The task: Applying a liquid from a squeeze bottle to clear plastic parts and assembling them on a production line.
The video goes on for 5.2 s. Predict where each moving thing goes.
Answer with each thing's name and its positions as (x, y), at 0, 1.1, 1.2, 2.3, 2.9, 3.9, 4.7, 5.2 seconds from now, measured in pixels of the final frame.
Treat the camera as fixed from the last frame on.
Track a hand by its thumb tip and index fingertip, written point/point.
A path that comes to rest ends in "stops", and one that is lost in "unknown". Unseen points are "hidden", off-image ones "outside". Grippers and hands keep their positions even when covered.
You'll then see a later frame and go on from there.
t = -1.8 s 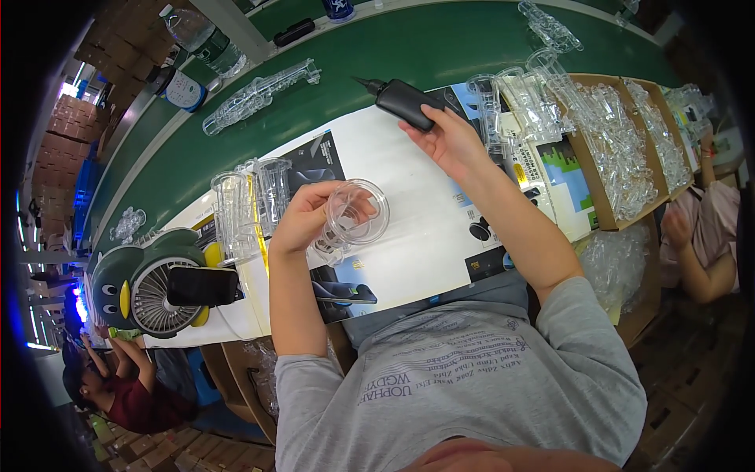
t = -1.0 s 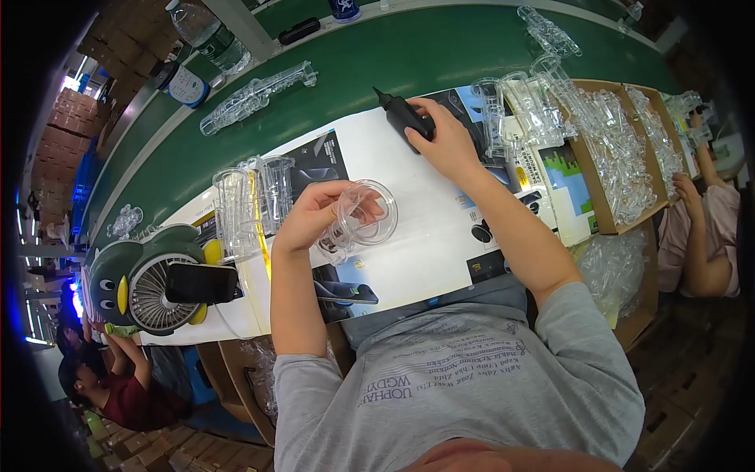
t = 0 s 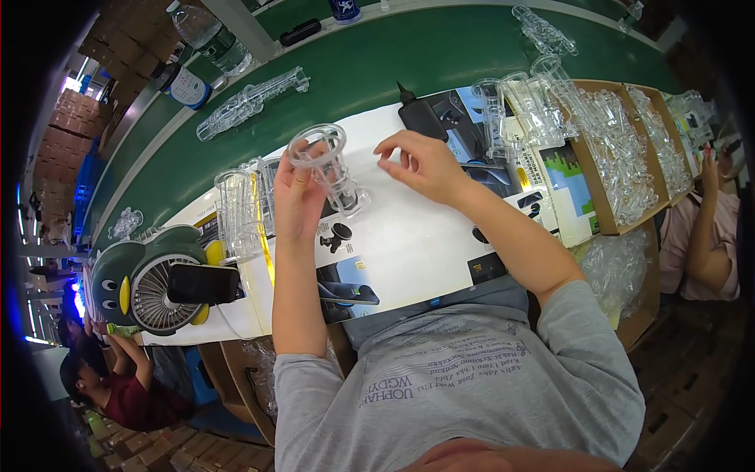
clear plastic leg piece with round rim: (328, 168) (360, 140) (355, 129) (552, 20) (544, 17) (385, 156) (406, 154) (393, 165)
clear plastic figure body with arms: (544, 31) (544, 31) (544, 31) (544, 31) (534, 5) (344, 117) (297, 154) (295, 159)
left hand: (305, 164)/(307, 143) (330, 155)/(330, 140) (339, 155)/(341, 146) (329, 165)/(339, 164) (344, 159)/(354, 158) (329, 151)/(350, 135) (266, 165)/(286, 135) (262, 166)/(271, 135)
right hand: (386, 167)/(382, 151) (377, 183)/(377, 158) (379, 172)/(377, 145) (536, 8)/(535, 18) (517, 4)/(519, 13) (395, 173)/(390, 135) (402, 198)/(401, 147) (401, 194)/(398, 149)

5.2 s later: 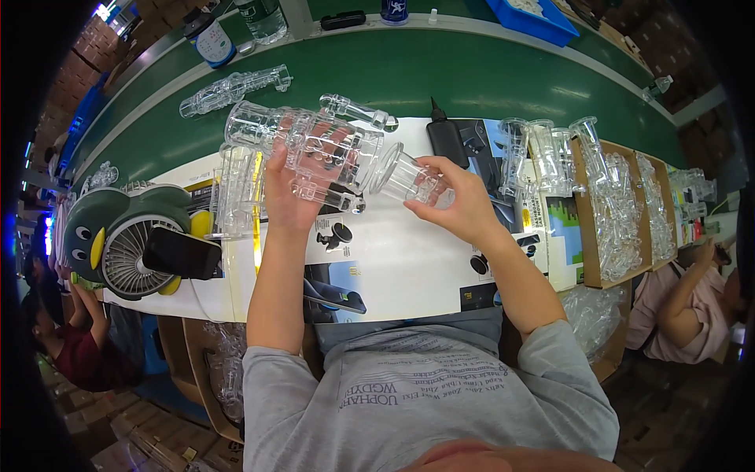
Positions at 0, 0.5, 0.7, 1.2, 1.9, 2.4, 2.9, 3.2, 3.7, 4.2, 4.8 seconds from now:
clear plastic leg piece with round rim: (410, 178) (408, 182) (409, 183) (409, 184) (409, 183) (409, 184) (413, 184) (412, 183) (413, 183) (400, 200) (385, 242)
clear plastic figure body with arms: (309, 146) (317, 148) (317, 147) (318, 148) (321, 148) (322, 149) (323, 150) (325, 150) (326, 148) (315, 163) (288, 199)
left hand: (280, 144)/(295, 114) (293, 150)/(311, 115) (293, 149)/(312, 115) (294, 151)/(312, 114) (313, 157)/(313, 116) (314, 155)/(314, 119) (318, 157)/(318, 121) (320, 158)/(318, 123) (321, 156)/(320, 123) (285, 150)/(302, 111) (240, 199)/(274, 139)
right hand: (412, 208)/(419, 163) (410, 212)/(414, 169) (410, 211)/(414, 169) (410, 212)/(414, 169) (411, 212)/(416, 168) (409, 211)/(414, 169) (412, 212)/(416, 168) (411, 213)/(416, 171) (411, 213)/(416, 168) (406, 232)/(402, 179) (391, 272)/(381, 225)

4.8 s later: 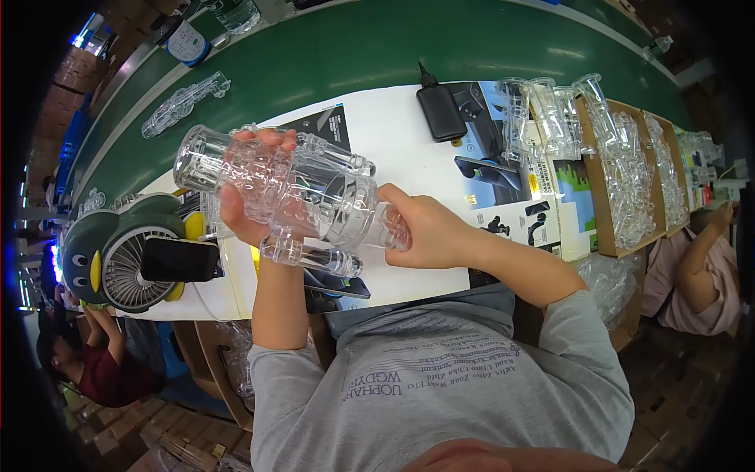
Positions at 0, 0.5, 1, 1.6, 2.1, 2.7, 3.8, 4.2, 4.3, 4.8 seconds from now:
black squeeze bottle: (440, 111) (440, 111) (440, 111) (440, 111) (440, 111) (440, 111) (475, 47) (474, 68) (473, 75) (485, 81)
clear plastic leg piece with round rim: (380, 224) (384, 198) (357, 43) (422, 18) (408, 23) stops
clear plastic figure body with arms: (277, 189) (293, 159) (260, 51) (344, 26) (317, 36) stops
clear plastic leg piece with round rim: (514, 119) (514, 119) (514, 119) (514, 119) (514, 119) (442, 146) (328, 141) (351, 150) (353, 151) (355, 156)
left hand: (217, 202)/(245, 132) (231, 167)/(268, 107) (330, 142)/(329, 131) (389, 163)/(384, 146) (386, 157)/(383, 143) (393, 158)/(399, 129) (358, 134)/(344, 114) (385, 159)/(361, 124) (386, 161)/(361, 124) (389, 165)/(363, 129)
right hand: (391, 254)/(376, 205) (401, 227)/(396, 168) (433, 68)/(418, 26) (453, 37)/(445, 14) (497, 55)/(499, 47) (452, 107)/(456, 98) (441, 55)/(450, 15) (472, 49)/(458, 6) (479, 51)/(455, 12) (556, 25)/(481, 18)

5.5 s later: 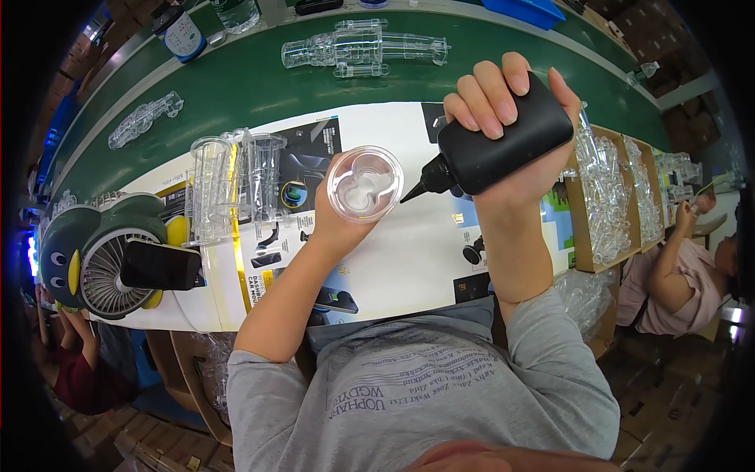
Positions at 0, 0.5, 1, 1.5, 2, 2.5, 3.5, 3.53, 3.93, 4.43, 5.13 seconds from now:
black squeeze bottle: (501, 136) (496, 136) (497, 134) (498, 131) (501, 128) (507, 129) (524, 131) (524, 131) (530, 132) (513, 140) (535, 130)

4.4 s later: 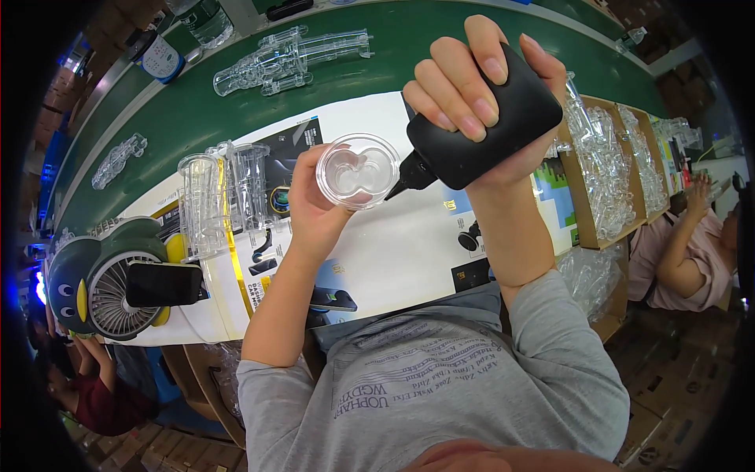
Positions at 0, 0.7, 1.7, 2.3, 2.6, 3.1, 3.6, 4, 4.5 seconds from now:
black squeeze bottle: (481, 119) (506, 106) (510, 112) (521, 117) (515, 115) (514, 115) (517, 110) (518, 110) hidden
clear plastic leg piece with round rim: (359, 172) (358, 175) (358, 176) (356, 177) (359, 180) (358, 180) (361, 186) (363, 190) (365, 202)
left hand: (373, 197)/(338, 148) (363, 196)/(345, 145) (349, 187)/(342, 143) (340, 184)/(347, 142) (343, 187)/(350, 144) (343, 188)/(351, 145) (349, 192)/(356, 150) (348, 197)/(360, 151) (352, 206)/(359, 168)
right hand: (534, 32)/(520, 66) (560, 29)/(550, 57) (571, 33)/(558, 68) (583, 39)/(573, 70) (574, 36)/(566, 67) stops

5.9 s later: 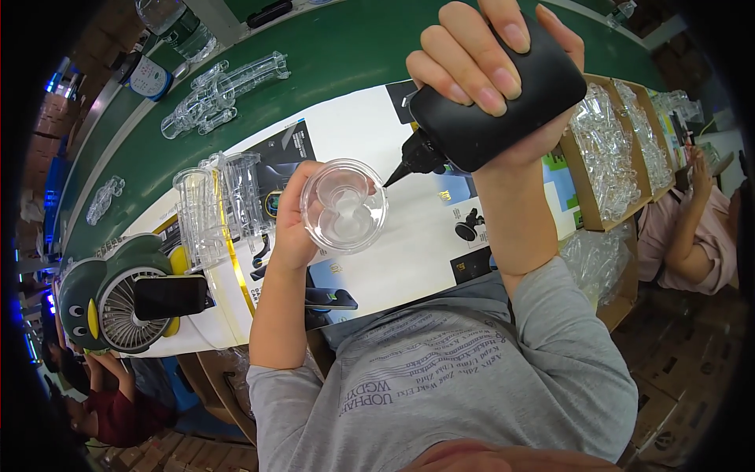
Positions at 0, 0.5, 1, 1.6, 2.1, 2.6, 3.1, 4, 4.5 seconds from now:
black squeeze bottle: (493, 97) (488, 95) (482, 101) (461, 117) (453, 125) (458, 118) (457, 123) (456, 118) (456, 115)
clear plastic leg piece with round rim: (346, 208) (358, 225) (376, 240) (389, 245) (390, 243) (393, 226) (380, 197) stops
left hand: (333, 204)/(340, 176) (338, 222)/(354, 189) (357, 234)/(374, 202) (375, 234)/(389, 214) (378, 234)/(388, 211) (382, 238)/(374, 189) (382, 223)/(367, 168) (384, 222)/(364, 176) (383, 222)/(363, 180)
right hand: (545, 7)/(548, 33) (537, 4)/(541, 33) (527, 4)/(530, 35) (503, 6)/(500, 48) (491, 11)/(485, 57) (499, 9)/(489, 49) (505, 11)/(490, 55) unknown

